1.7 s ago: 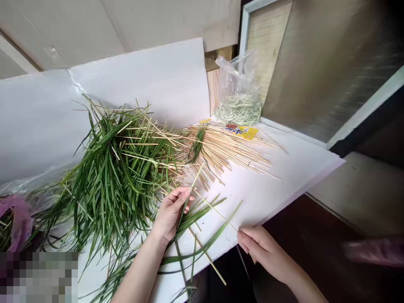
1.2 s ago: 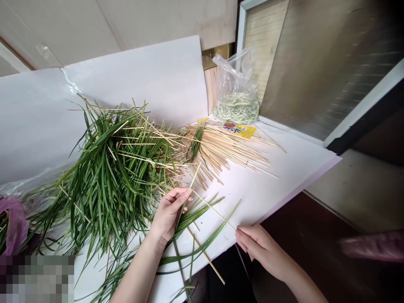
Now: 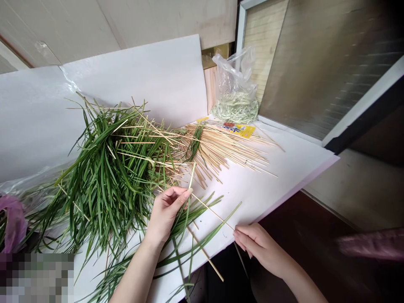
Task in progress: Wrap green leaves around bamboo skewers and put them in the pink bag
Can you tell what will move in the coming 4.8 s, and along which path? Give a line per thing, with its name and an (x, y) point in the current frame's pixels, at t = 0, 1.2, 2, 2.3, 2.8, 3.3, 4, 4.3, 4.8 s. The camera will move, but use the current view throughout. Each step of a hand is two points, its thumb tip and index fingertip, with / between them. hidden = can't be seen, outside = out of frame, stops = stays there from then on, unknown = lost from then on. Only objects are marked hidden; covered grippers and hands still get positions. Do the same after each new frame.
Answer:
bamboo skewer: (215, 213) (217, 214) (223, 209) (221, 210) (222, 211) (221, 210) (217, 212) stops
long green leaf: (198, 249) (212, 237) (197, 246) (195, 252) (194, 253) (193, 253) (193, 262) stops
long green leaf: (184, 226) (177, 236) (193, 242) (192, 246) (189, 249) (188, 249) (188, 254) stops
long green leaf: hidden hidden hidden (181, 225) (193, 218) (181, 227) (176, 229) stops
left hand: (191, 192)/(190, 196) (225, 217)/(218, 225) (207, 211)/(206, 211) (200, 201)/(196, 198) (208, 221)/(204, 218) (199, 202)/(197, 202) (189, 193)/(189, 195) (191, 193)/(190, 191) (188, 190)/(189, 190)

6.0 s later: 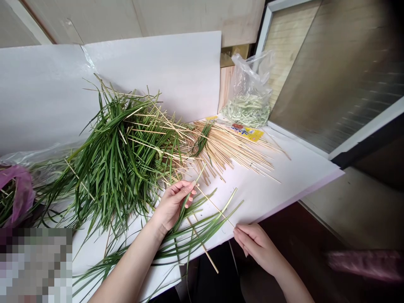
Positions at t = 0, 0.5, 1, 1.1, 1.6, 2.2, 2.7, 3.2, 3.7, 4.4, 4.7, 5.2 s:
long green leaf: (179, 218) (180, 217) (179, 232) (184, 239) (187, 240) stops
long green leaf: hidden hidden hidden hidden (191, 209) (180, 217) stops
left hand: (196, 186)/(195, 188) (197, 188)/(196, 189) (214, 203)/(210, 207) (221, 213)/(216, 216) (206, 214)/(208, 211) (201, 199)/(199, 192) (196, 187)/(197, 186) (195, 186)/(196, 187) (197, 188)/(196, 188) (196, 186)/(195, 189) stops

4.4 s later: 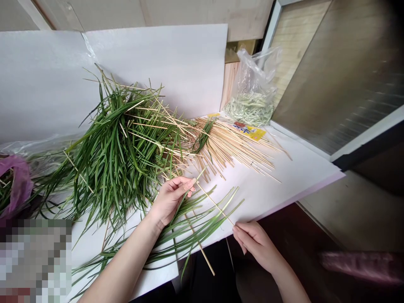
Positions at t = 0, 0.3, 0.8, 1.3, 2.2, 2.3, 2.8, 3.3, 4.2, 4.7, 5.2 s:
long green leaf: (177, 210) (177, 211) (178, 211) (176, 232) (183, 230) (183, 230) (183, 231) stops
long green leaf: hidden hidden hidden hidden (179, 206) (179, 209) (180, 209) (181, 209) (180, 209) (180, 209) (178, 226)
left hand: (196, 182)/(195, 185) (196, 182)/(195, 186) (198, 185)/(197, 188) (216, 203)/(211, 209) (200, 185)/(197, 185) (197, 182)/(196, 185) (198, 182)/(195, 187) (199, 184)/(197, 188) (198, 182)/(196, 186) (200, 186)/(197, 186) (211, 196)/(206, 201)

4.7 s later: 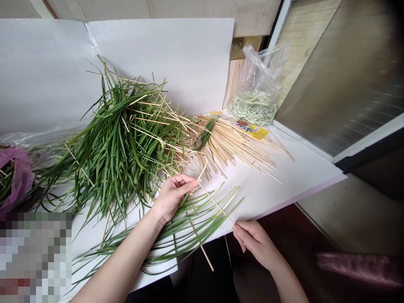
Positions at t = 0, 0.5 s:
long green leaf: (181, 205) (179, 222)
left hand: (201, 183)/(198, 183) (212, 194)/(207, 198)

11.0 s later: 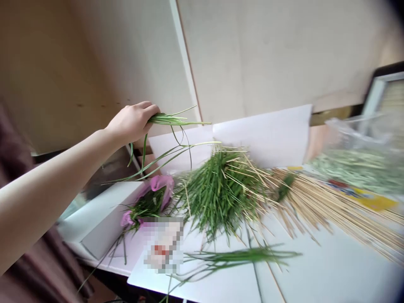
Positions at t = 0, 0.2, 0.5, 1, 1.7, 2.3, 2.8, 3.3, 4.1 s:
bunch of green leaves: (158, 120) (206, 156) (231, 213) (239, 228) (239, 222) stops
bamboo skewer: hidden hidden hidden hidden (342, 217) (363, 231) outside (287, 274) (319, 302)
left hand: (154, 118)/(158, 117) (202, 154)/(206, 154) (229, 211)/(236, 215) (251, 237)/(250, 225) (251, 243)/(252, 244) (247, 235)/(249, 240) (249, 229)/(253, 223) (280, 242)/(282, 259) (279, 256)/(278, 252)

